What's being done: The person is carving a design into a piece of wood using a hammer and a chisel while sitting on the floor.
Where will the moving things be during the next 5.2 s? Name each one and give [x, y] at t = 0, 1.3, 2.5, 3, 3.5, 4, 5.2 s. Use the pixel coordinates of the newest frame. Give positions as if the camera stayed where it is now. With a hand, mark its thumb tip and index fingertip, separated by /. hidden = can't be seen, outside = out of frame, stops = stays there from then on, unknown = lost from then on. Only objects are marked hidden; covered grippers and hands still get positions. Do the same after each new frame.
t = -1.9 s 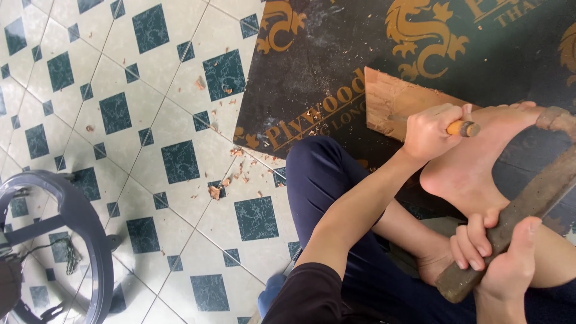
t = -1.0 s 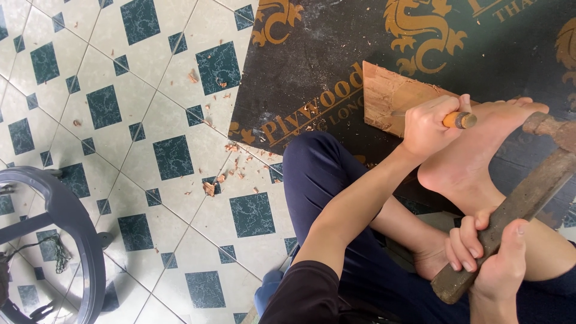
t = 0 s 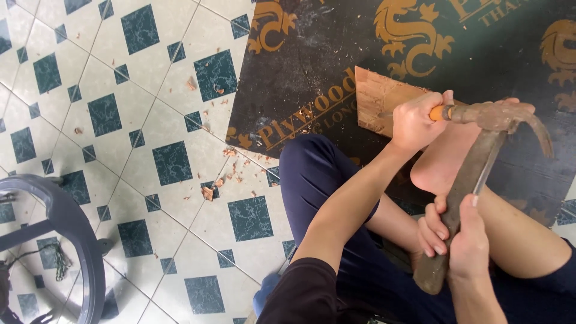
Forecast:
chisel with orange wooden handle: [434, 112] [432, 118] [431, 124] [428, 120] [424, 124] [333, 64] [339, 74]
claw hammer with wooden handle: [470, 183] [518, 209] [470, 201] [483, 206] [517, 193] [524, 201] [526, 201]
left hand: [446, 98]/[436, 110] [440, 101]/[431, 113] [438, 103]/[429, 114] [436, 101]/[427, 112] [426, 126]/[426, 120] [346, 47]/[350, 66] [358, 50]/[348, 80]
right hand: [481, 196]/[447, 210] [509, 222]/[466, 222] [474, 205]/[440, 211] [472, 206]/[438, 211] [532, 204]/[486, 204] [553, 202]/[513, 199] [560, 203]/[518, 196]

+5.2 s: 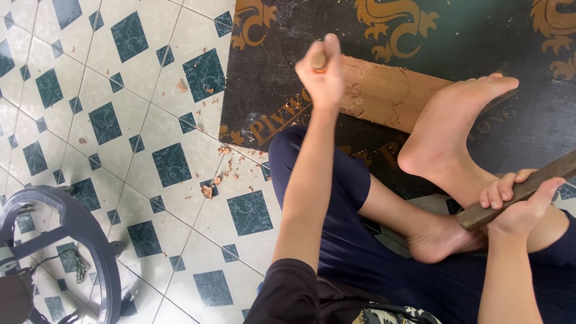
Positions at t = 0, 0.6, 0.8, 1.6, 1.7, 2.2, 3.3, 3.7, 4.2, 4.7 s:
chisel with orange wooden handle: [319, 67] [344, 85] [346, 82] [356, 82] [358, 82] [358, 87] [351, 95] [347, 98] [350, 97] [338, 85]
left hand: [336, 40]/[329, 72] [361, 93]/[336, 91] [356, 90]/[338, 88] [358, 93]/[348, 86] [358, 92]/[350, 87] [351, 96]/[349, 89] [348, 102]/[346, 93] [346, 104]/[345, 94] [353, 104]/[344, 99] [341, 89]/[344, 89]
right hand: [567, 185]/[522, 179] [566, 180]/[526, 177] [560, 175]/[527, 174] [551, 173]/[532, 174] [551, 173]/[531, 174] [558, 172]/[528, 173] [568, 177]/[530, 176] stops

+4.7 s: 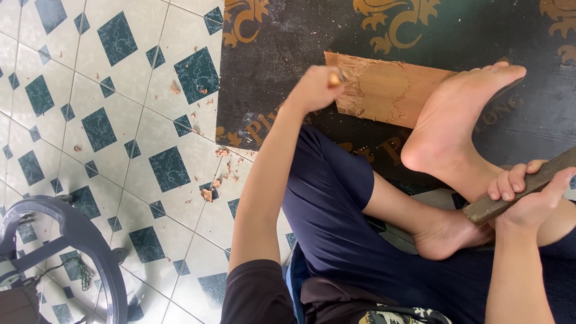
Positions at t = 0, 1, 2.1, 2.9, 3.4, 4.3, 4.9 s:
chisel with orange wooden handle: [332, 81] [357, 84] [298, 58] [362, 84] [362, 82] [329, 71] [261, 166]
claw hammer with wooden handle: [535, 181] [532, 182] [538, 182] [537, 181] [539, 180] [507, 194] [502, 196]
left hand: [336, 85]/[339, 85] [343, 88]/[344, 82] [302, 65]/[300, 58] [344, 87]/[345, 82] [342, 87]/[344, 78] [316, 70]/[317, 41] [264, 164]/[262, 158]
right hand: outside/[535, 169] outside/[536, 170] outside/[539, 171] outside/[538, 169] outside/[538, 168] [529, 163]/[526, 182] [526, 163]/[529, 184]

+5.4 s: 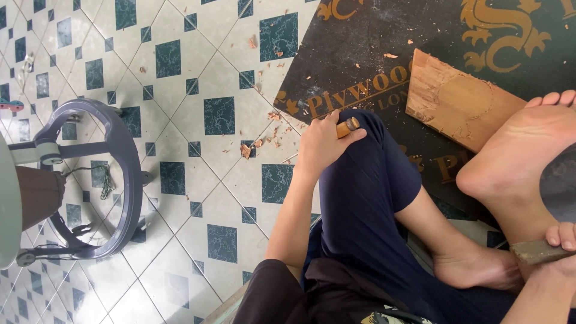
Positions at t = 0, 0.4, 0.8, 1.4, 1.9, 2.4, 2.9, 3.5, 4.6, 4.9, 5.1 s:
chisel with orange wooden handle: [341, 131] [341, 126] [332, 120] [489, 109] [512, 142] [509, 149] [497, 139] [499, 141] [473, 90] [408, 66] [408, 64]
claw hammer with wooden handle: [541, 250] [550, 247] [560, 243] [566, 247] outside outside outside outside outside outside outside
left hand: [367, 132]/[335, 116] [363, 119]/[344, 111] [339, 119]/[334, 112] [500, 112]/[489, 100] [512, 152]/[535, 126] [520, 162]/[511, 147] [500, 148]/[511, 135] [510, 154]/[493, 143] [507, 80]/[503, 77] [428, 41]/[444, 52] [430, 39]/[446, 53]

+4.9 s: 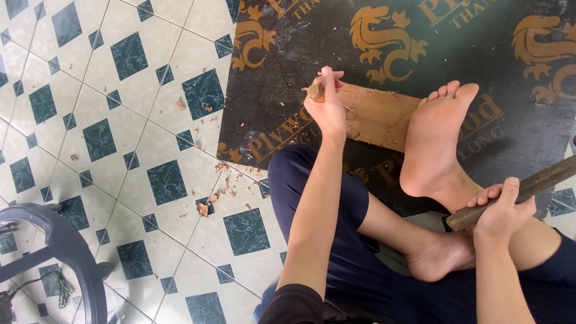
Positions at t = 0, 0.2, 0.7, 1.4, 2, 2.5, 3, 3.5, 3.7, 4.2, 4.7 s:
chisel with orange wooden handle: [317, 95] [316, 93] [328, 92] [356, 93] [406, 118] [408, 119] [410, 120] [405, 118] [408, 120] [404, 119] [408, 124]
claw hammer with wooden handle: [528, 187] [529, 189] [528, 189] [543, 187] [498, 175] [450, 181] [479, 185] [468, 184] [451, 185] [469, 181] [466, 191]
left hand: [326, 71]/[342, 77] [327, 70]/[344, 77] [341, 70]/[354, 84] [380, 76]/[376, 100] [432, 109]/[403, 126] [426, 108]/[410, 124] [423, 108]/[414, 121] [411, 118]/[409, 119] [415, 121]/[408, 121] [413, 119]/[408, 114] [418, 116]/[415, 116]
right hand: [515, 180]/[507, 187] [517, 180]/[511, 185] [518, 180]/[511, 186] [526, 176]/[499, 199] [506, 188]/[475, 192] [430, 194]/[428, 213] [453, 205]/[451, 193] [444, 196]/[442, 209] [431, 200]/[432, 213] [444, 190]/[442, 204] [447, 198]/[443, 207]

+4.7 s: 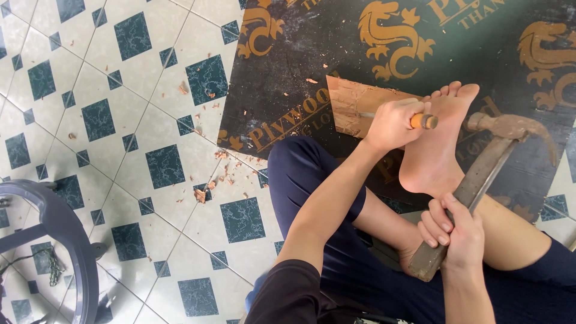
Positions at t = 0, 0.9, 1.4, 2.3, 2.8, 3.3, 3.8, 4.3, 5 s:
claw hammer with wooden handle: [471, 189] [478, 195] [443, 188] [518, 229] [467, 191] [445, 186] [443, 183] [509, 210] [506, 205]
left hand: [426, 113]/[423, 113] [422, 109]/[418, 111] [418, 120]/[420, 114] [425, 116]/[417, 116] [422, 118]/[413, 118] [418, 118]/[411, 120] [412, 115]/[406, 117] [415, 116]/[406, 121] [414, 120]/[406, 122]
right hand: [450, 196]/[446, 204] [450, 208]/[455, 227] [422, 199]/[420, 206] [493, 218]/[485, 241] [446, 200]/[449, 215] [422, 196]/[420, 206] [426, 192]/[424, 199] [486, 194]/[484, 218] [486, 192]/[478, 211]

